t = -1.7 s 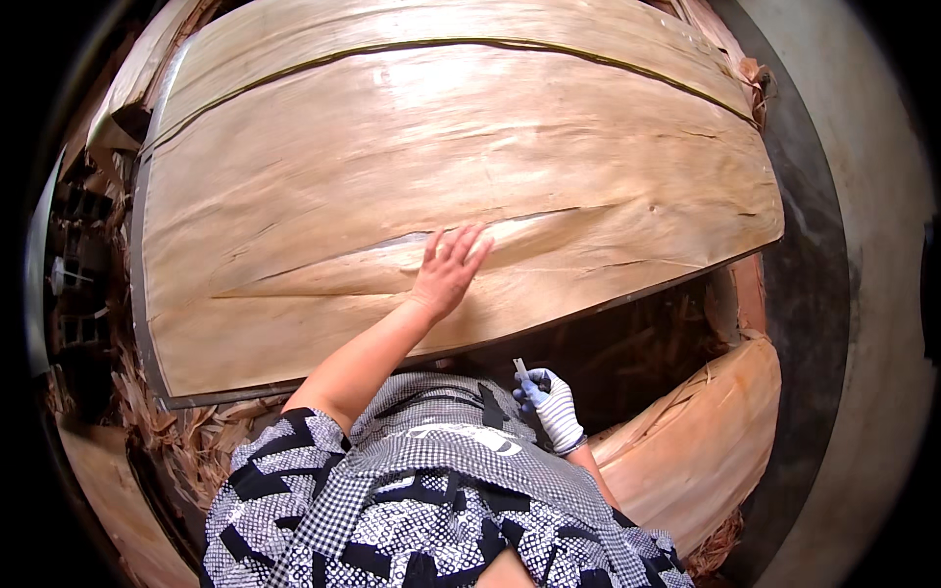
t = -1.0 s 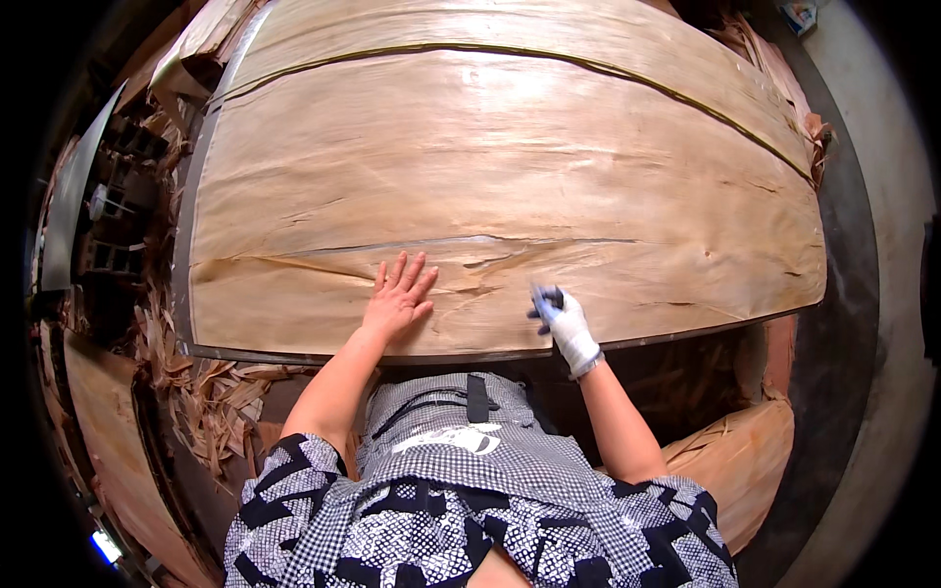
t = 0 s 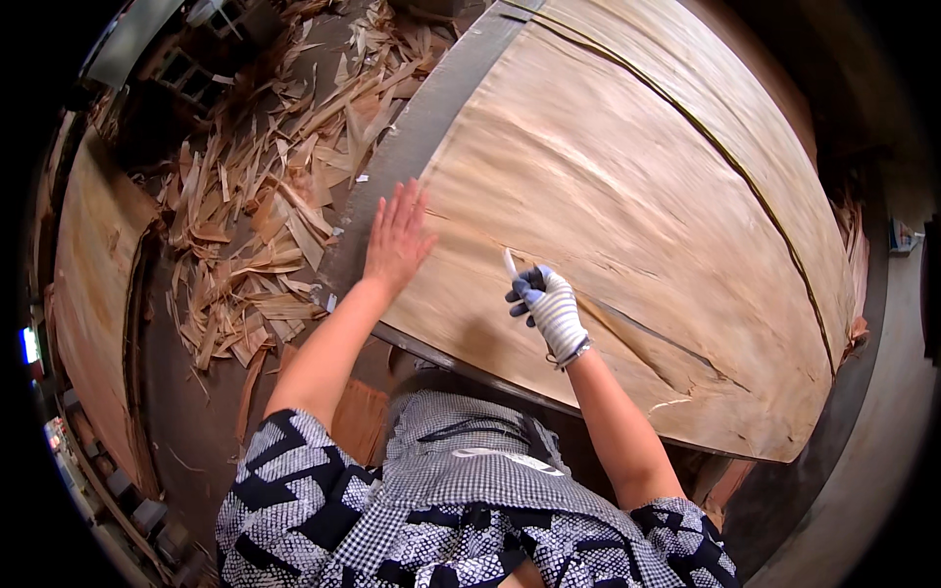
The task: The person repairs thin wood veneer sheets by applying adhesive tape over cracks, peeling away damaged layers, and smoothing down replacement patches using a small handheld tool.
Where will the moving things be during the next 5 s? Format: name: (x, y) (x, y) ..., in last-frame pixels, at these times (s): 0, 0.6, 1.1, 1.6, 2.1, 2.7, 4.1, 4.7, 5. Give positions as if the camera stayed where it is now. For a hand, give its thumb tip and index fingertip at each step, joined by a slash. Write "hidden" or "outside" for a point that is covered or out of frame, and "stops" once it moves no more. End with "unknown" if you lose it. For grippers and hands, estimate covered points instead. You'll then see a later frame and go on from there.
small dark knife: (537, 276) (509, 228) (498, 247) (485, 222) hidden hidden hidden hidden hidden
short white tape strip: (510, 263) (474, 204) (470, 218) (456, 205) (460, 230) (460, 230) hidden hidden hidden
left hand: (438, 244)/(430, 198) (444, 288)/(435, 240) (464, 267)/(481, 232) (440, 240)/(444, 199) (431, 228)/(435, 191) (599, 462)/(623, 458) (724, 492)/(727, 491) (764, 482)/(765, 481) (785, 448)/(789, 443)
right hand: (520, 282)/(520, 284) (485, 228)/(487, 237) (479, 247)/(480, 254) (466, 227)/(466, 234) (528, 381)/(533, 377) (561, 520)/(560, 517) (677, 530)/(676, 528) (694, 525)/(693, 525) (720, 511)/(719, 511)

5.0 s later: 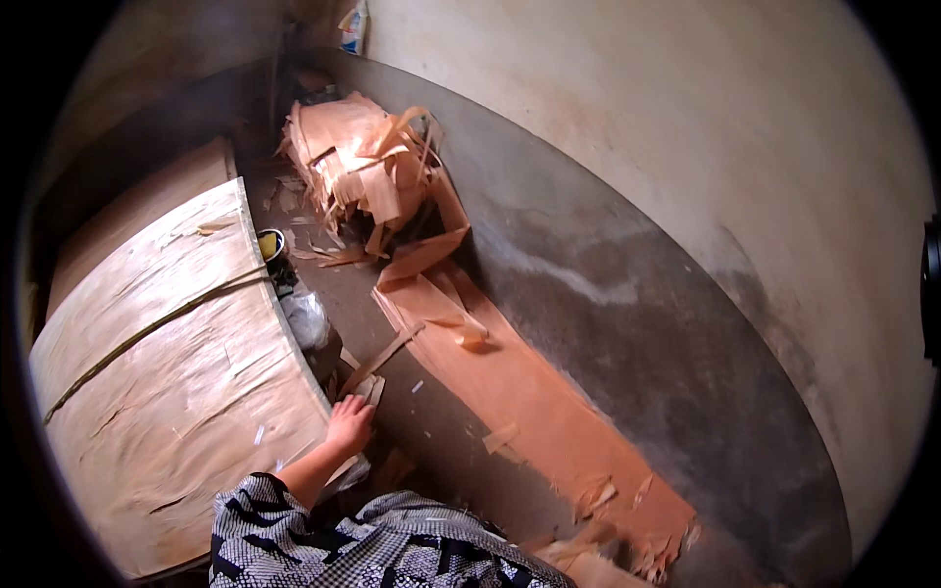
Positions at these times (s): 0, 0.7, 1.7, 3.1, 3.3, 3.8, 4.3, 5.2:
forked orange veneer sheet: (385, 176) (385, 176) (385, 176) (366, 151) (364, 186) (341, 232) (394, 322) (290, 571)
left hand: (366, 430)/(367, 410) (305, 378)/(288, 376) (279, 363)/(276, 378) (334, 210)/(321, 210) (336, 195)/(330, 209) (343, 250)/(345, 257) (439, 337)/(435, 342) outside
right hand: (548, 548)/(545, 551) (506, 308)/(508, 308) (405, 231)/(402, 231) (380, 163)/(374, 164) (385, 194)/(370, 196) (404, 237)/(394, 243) (401, 288)/(386, 299) (263, 457)/(259, 465)

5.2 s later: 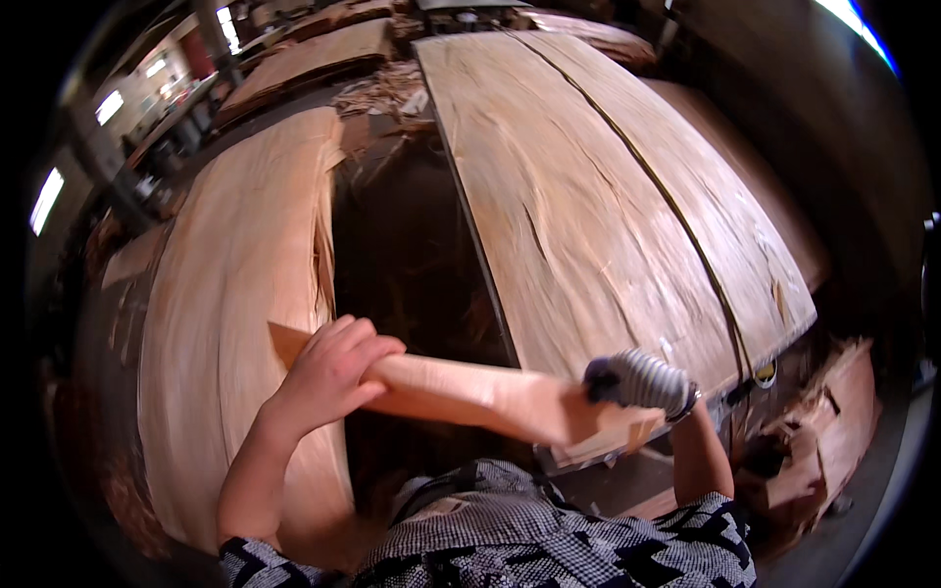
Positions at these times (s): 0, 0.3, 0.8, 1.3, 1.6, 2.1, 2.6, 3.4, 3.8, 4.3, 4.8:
small dark knife: hidden hidden hidden (629, 245) (641, 248) (607, 208) (569, 158) (652, 288) (625, 195) (590, 178) (632, 282)
forked orange veneer sheet: (478, 397) (505, 236) (503, 174) (551, 177) (559, 180) (555, 172) (553, 169) (569, 170) (560, 170) (558, 174) (569, 176)
left hand: (379, 383)/(393, 356) (423, 202)/(425, 196) (474, 123)/(477, 124) (553, 141)/(554, 143) (573, 152)/(585, 146) (566, 150)/(573, 142) (560, 148)/(570, 139) (574, 175)/(584, 173) stops
right hand: (599, 397)/(591, 388) (656, 281)/(661, 277) (611, 234)/(612, 234) (625, 244)/(628, 248) (638, 246)/(642, 250) (597, 205)/(602, 214) (573, 160)/(575, 168) (654, 289)/(658, 290) (627, 198)/(628, 195) (597, 184)/(602, 187) (633, 286)/(639, 288)

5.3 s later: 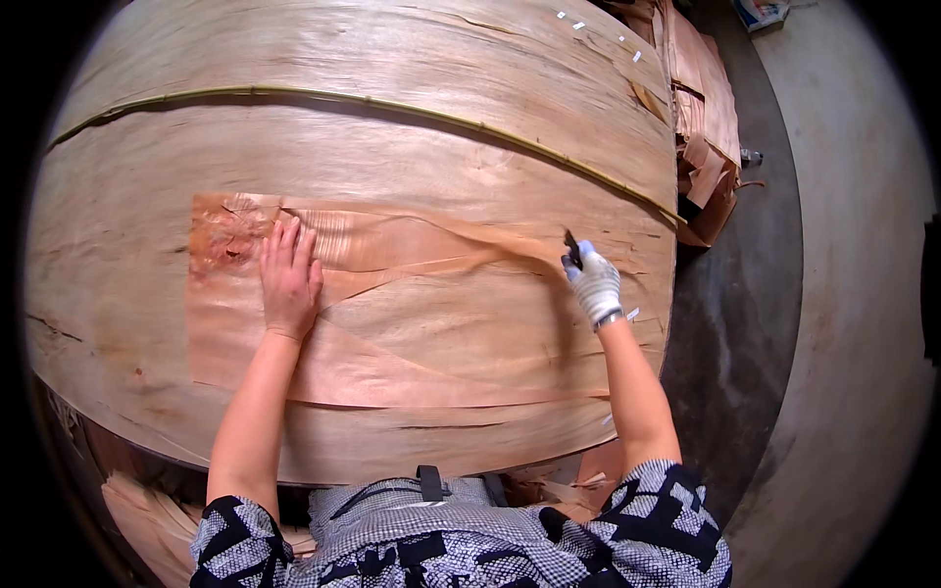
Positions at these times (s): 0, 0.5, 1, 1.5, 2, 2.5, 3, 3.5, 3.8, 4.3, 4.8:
small dark knife: (572, 247) (566, 318) (556, 392) (544, 460) (481, 471) (566, 399) (408, 404) (562, 390) (391, 395) (547, 402) (543, 455)
forked orange veneer sheet: (331, 291) (315, 369) (359, 444) (342, 472) (340, 473) (431, 431) (407, 442) (414, 438) (406, 444) (423, 425) (438, 491)
left hand: (310, 264)/(309, 234) (293, 244)/(300, 221) (243, 291)/(255, 260) (288, 491)/(286, 492) (342, 538)/(343, 516) (427, 428)/(414, 406) (333, 403)/(317, 381) (373, 405)/(324, 387) (378, 405)/(327, 383) (369, 406)/(320, 387) (371, 410)/(365, 400)
right hand: (564, 261)/(577, 254) (548, 484)/(558, 484) (573, 501)/(579, 502) (536, 469)/(537, 453) (497, 460)/(495, 459) (576, 405)/(573, 393) (425, 412)/(426, 403) (568, 393)/(570, 390) (421, 398)/(425, 393) (557, 412)/(561, 406) (561, 506)/(567, 503)

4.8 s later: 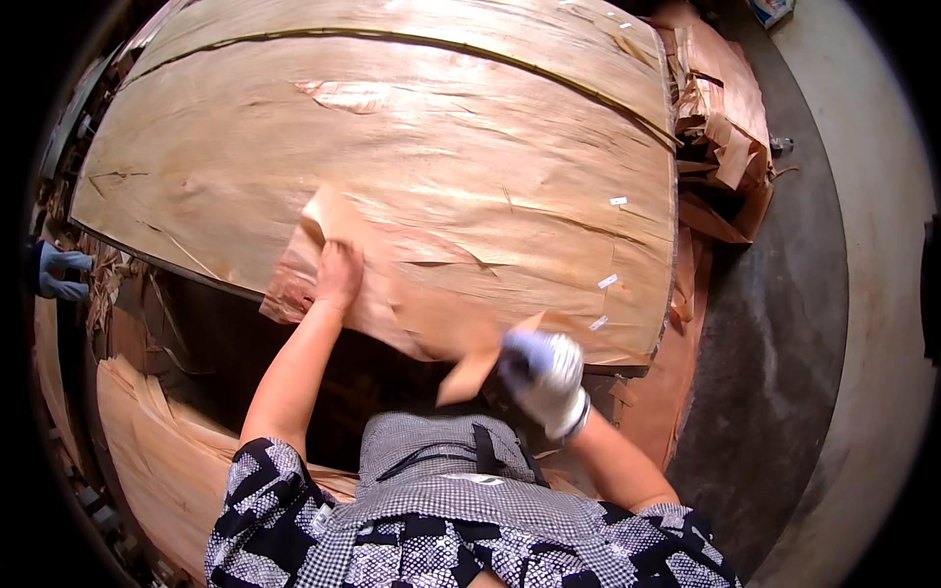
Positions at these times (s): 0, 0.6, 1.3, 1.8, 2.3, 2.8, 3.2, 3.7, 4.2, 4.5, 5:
small dark knife: (526, 355) (491, 426) (698, 456) hidden hidden hidden (703, 147) (712, 200) (718, 277) (716, 336) (620, 345)
forked orange veneer sheet: (385, 294) (382, 375) hidden hidden hidden hidden hidden hidden hidden hidden hidden
long white tape strip: hidden hidden hidden hidden (723, 234) (727, 195) (689, 155) (693, 131) (709, 221) (706, 354) (614, 410)
left hand: (370, 248)/(369, 238) (339, 446)/(332, 429) (650, 414)/(646, 407) (667, 217)/(660, 207) (759, 255)/(754, 251) (722, 183)/(716, 189) (694, 163)/(683, 156) (663, 157)/(654, 137) (718, 258)/(707, 238) (706, 358)/(701, 357) (602, 454)/(583, 449)
right hand: (512, 354)/(518, 341) (492, 447)/(498, 420) (692, 462)/(693, 455) (723, 384)/(719, 377) (764, 258)/(759, 247) (739, 200)/(732, 198) (693, 144)/(691, 145) (720, 126)/(720, 127) (718, 247)/(716, 240) (720, 354)/(712, 350) (604, 333)/(595, 328)

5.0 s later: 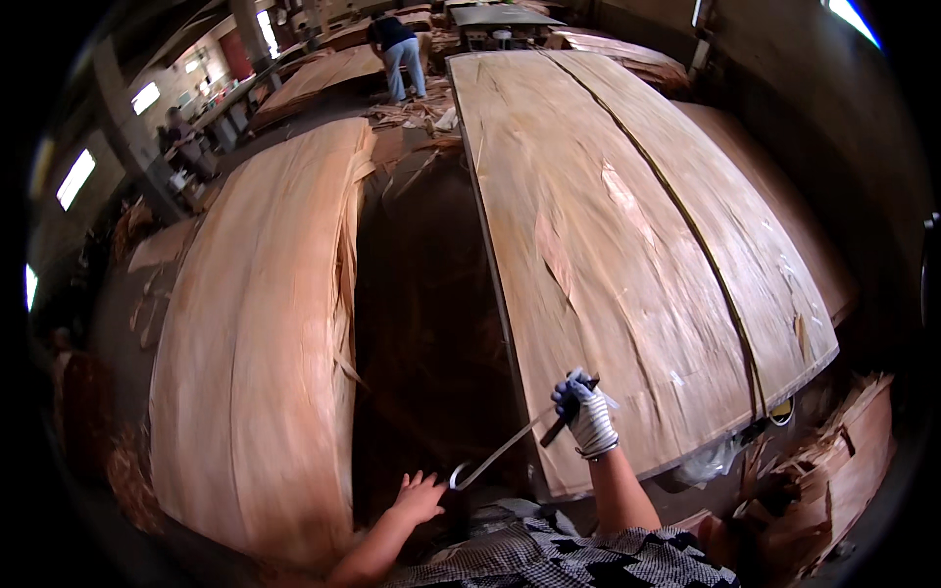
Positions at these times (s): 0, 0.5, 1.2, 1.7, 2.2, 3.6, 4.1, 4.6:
small dark knife: (568, 412) (524, 357) (564, 340) (562, 308) (560, 279) (618, 183) (608, 200) (638, 225)
long white tape strip: (504, 447) (509, 349) (528, 340) (510, 283) (520, 277) (582, 200) (584, 200) (604, 222)
left hand: (446, 503)/(446, 483) (384, 359)/(389, 349) (539, 319)/(568, 316) (533, 235)/(553, 228) (538, 248)/(557, 244) (592, 168)/(604, 162) (591, 186)/(605, 184) (618, 206)/(633, 205)
right hand: (569, 382)/(568, 378) (526, 341)/(526, 340) (558, 328)/(552, 331) (533, 267)/(531, 270) (554, 271)/(550, 274) (610, 178)/(606, 184) (601, 192)/(603, 204) (630, 218)/(626, 222)

